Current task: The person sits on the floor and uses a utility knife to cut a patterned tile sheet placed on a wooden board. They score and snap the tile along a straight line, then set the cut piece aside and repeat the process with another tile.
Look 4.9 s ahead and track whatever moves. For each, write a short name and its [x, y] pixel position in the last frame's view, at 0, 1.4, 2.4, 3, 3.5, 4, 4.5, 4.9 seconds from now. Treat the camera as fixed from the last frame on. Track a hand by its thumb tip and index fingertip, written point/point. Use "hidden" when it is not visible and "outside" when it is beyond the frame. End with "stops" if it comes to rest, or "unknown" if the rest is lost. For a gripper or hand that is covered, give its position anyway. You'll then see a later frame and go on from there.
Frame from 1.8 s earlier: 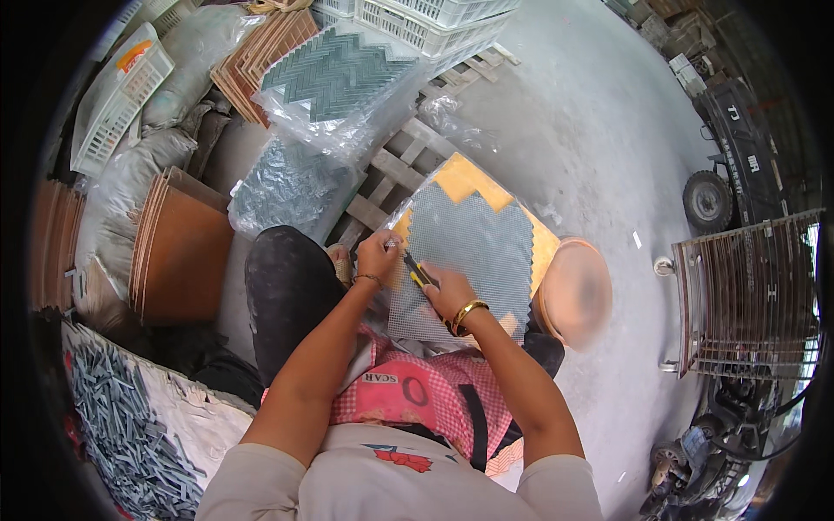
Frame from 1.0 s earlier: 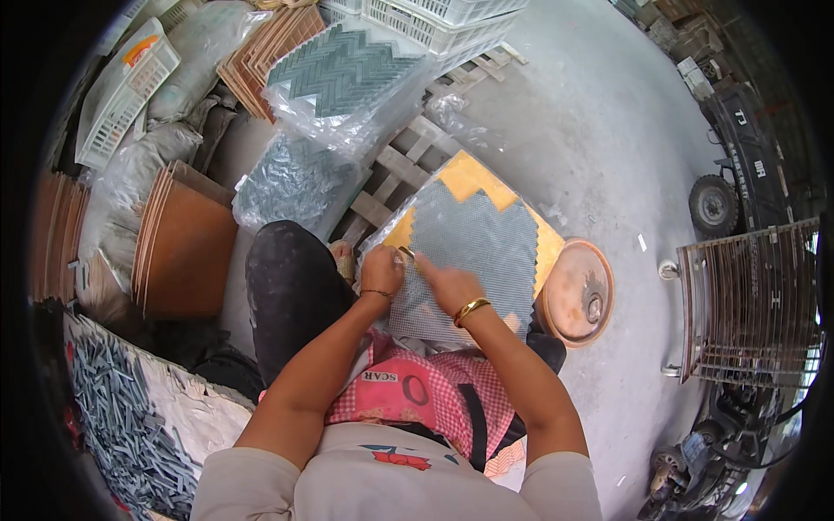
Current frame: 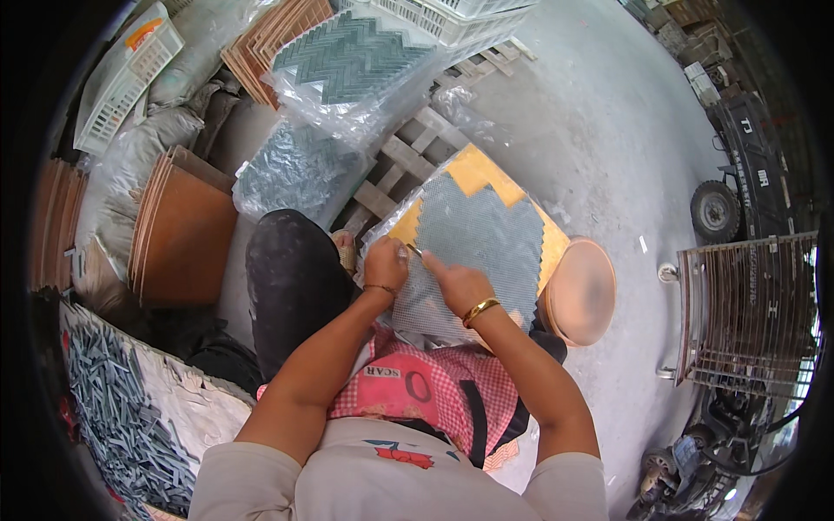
yellow and black utility knife: [417, 253] [435, 268] [433, 284] [423, 279] [426, 281] [419, 285] [416, 283] [414, 279]
left hand: [402, 253]/[401, 252] [399, 266]/[397, 262] stops
right hand: [448, 277]/[428, 256] [445, 286]/[438, 257] [445, 298]/[435, 271] [434, 292]/[427, 266] [436, 296]/[432, 268] [432, 302]/[425, 274] [432, 305]/[421, 278] [441, 307]/[422, 281]

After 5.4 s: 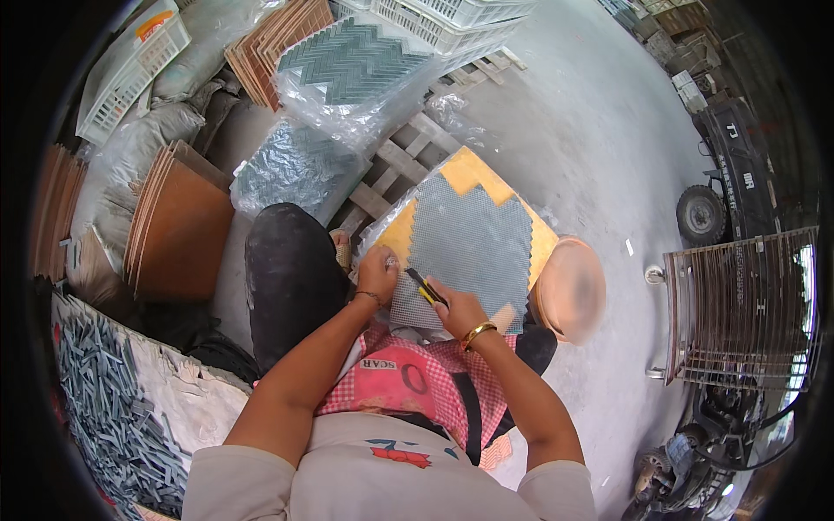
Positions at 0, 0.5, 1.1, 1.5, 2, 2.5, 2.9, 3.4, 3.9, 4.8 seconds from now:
yellow and black utility knife: [426, 289] [417, 289] [427, 303] [429, 300] [406, 286] [429, 302] [423, 302] [420, 304] [405, 310] [406, 296]
left hand: [394, 266]/[392, 260] [393, 265]/[392, 261] [392, 263]/[389, 259] [395, 283]/[391, 282] [397, 291]/[392, 289] [399, 291]/[395, 288] [397, 290]/[393, 288] [397, 292]/[391, 290] [389, 287]/[385, 288] [403, 305]/[396, 313]
right hand: [437, 305]/[430, 278] [422, 305]/[421, 279] [436, 320]/[434, 291] [436, 320]/[433, 289] [428, 308]/[412, 284] [445, 320]/[433, 292] [440, 316]/[426, 292] [430, 315]/[423, 288] [415, 329]/[415, 302] [431, 324]/[415, 297]

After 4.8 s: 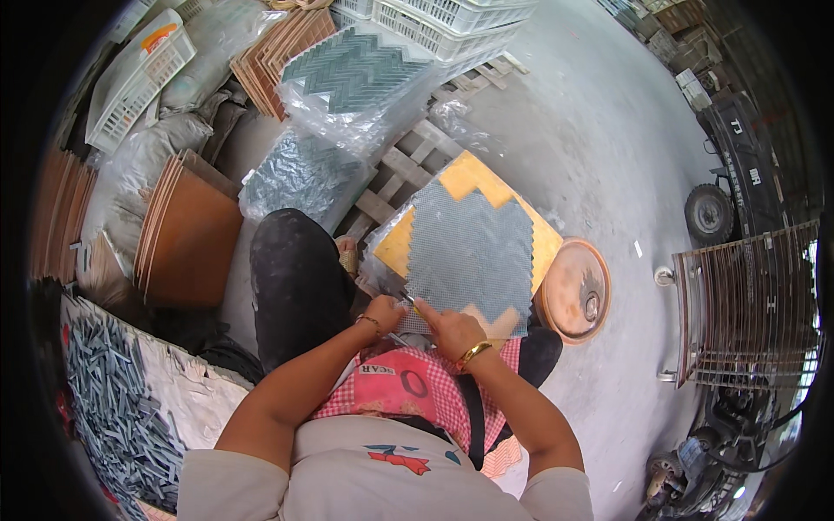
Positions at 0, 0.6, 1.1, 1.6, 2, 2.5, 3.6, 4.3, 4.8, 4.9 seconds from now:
yellow and black utility knife: [409, 300] [414, 307] [456, 278] [437, 269] [425, 265] [422, 273] [512, 206] [522, 283] [457, 220] [456, 221]
mesh-backed gray herringbone tile sheet: [469, 255] [469, 258] [487, 243] [493, 238] [488, 236] [484, 236] [482, 234] [466, 270] [470, 276] [472, 275]
left hand: [408, 309]/[401, 317] [404, 311]/[398, 319] [416, 264]/[406, 264] [404, 253]/[400, 249] [402, 255]/[397, 251] [403, 257]/[399, 252] [402, 260]/[392, 256] [416, 201]/[416, 199] [435, 210]/[433, 208] [435, 210]/[432, 208]
right hand: [434, 327]/[419, 300] [439, 335]/[422, 307] [463, 295]/[463, 266] [440, 289]/[445, 257] [433, 283]/[431, 256] [427, 285]/[429, 262] [505, 224]/[518, 217] [518, 297]/[533, 288] [461, 236]/[467, 209] [459, 234]/[464, 210]

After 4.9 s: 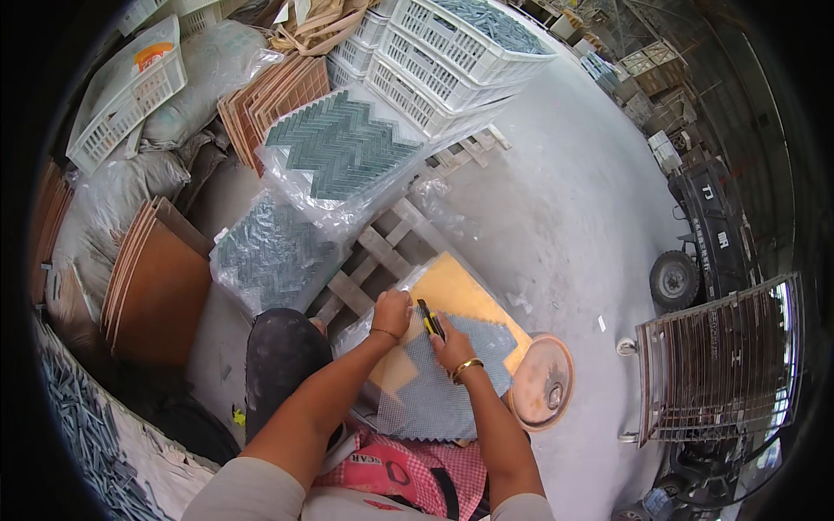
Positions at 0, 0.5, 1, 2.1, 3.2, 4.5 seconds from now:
yellow and black utility knife: [430, 322] [425, 318] [425, 322] [443, 339] [428, 347] [407, 354]
left hand: [409, 307]/[406, 305] [404, 305]/[404, 303] [404, 303]/[404, 300] [402, 302]/[404, 302] [412, 320]/[412, 320] [407, 316]/[410, 313]
right hand: [432, 336]/[438, 310] [429, 333]/[433, 312] [431, 339]/[433, 315] [453, 354]/[452, 331] [424, 361]/[437, 340] [401, 363]/[414, 346]

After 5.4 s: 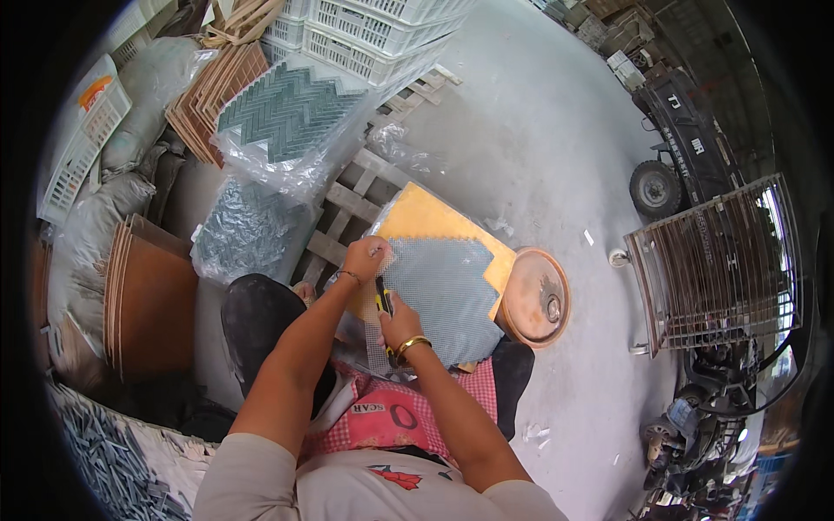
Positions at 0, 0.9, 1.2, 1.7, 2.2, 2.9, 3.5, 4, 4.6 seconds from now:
yellow and black utility knife: [384, 301] [400, 292] [379, 285] [385, 292] [402, 301] [437, 311] [411, 328] [409, 331] [402, 329]
left hand: [384, 253]/[387, 250] [368, 291]/[364, 284] [368, 290]/[364, 288] [369, 289]/[364, 289] [369, 288]/[365, 288] [381, 299]/[380, 298] [389, 307]/[385, 307] stops
right hand: [383, 313]/[392, 293] [405, 307]/[405, 279] [404, 305]/[382, 284] [414, 313]/[390, 291] [431, 321]/[406, 300] [444, 328]/[436, 296] [417, 344]/[415, 316] [414, 346]/[416, 318] [408, 341]/[407, 315]

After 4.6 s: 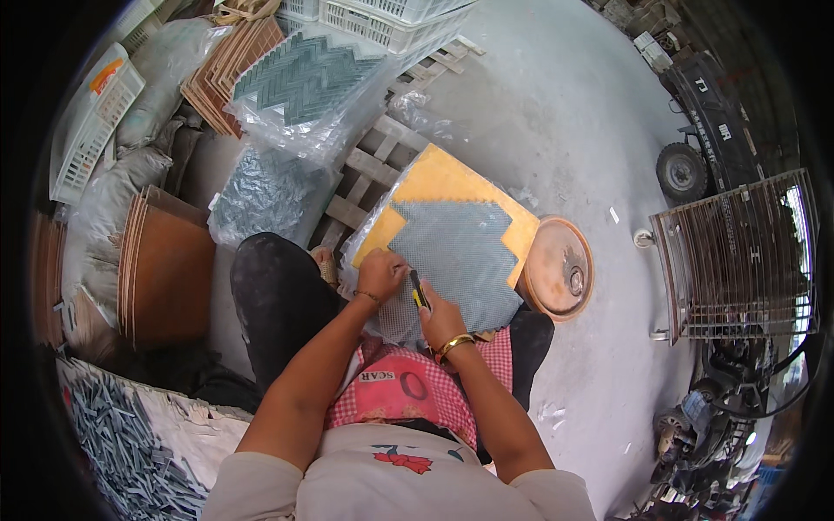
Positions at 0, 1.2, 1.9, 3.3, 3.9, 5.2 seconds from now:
yellow and black utility knife: [420, 293] [400, 311] [462, 261] [440, 248] [429, 242] [447, 276]
mesh-backed gray herringbone tile sheet: [448, 267] [449, 267] [455, 251] [483, 235] stops
left hand: [405, 268]/[403, 267] [397, 264]/[395, 263] [393, 262]/[390, 262] [414, 232]/[413, 231] [413, 238]/[411, 237] [408, 235]/[408, 233]
right hand: [425, 305]/[426, 278] [405, 325]/[410, 294] [463, 258]/[469, 241] [443, 265]/[445, 231] [449, 275]/[433, 243] [462, 302]/[450, 271]

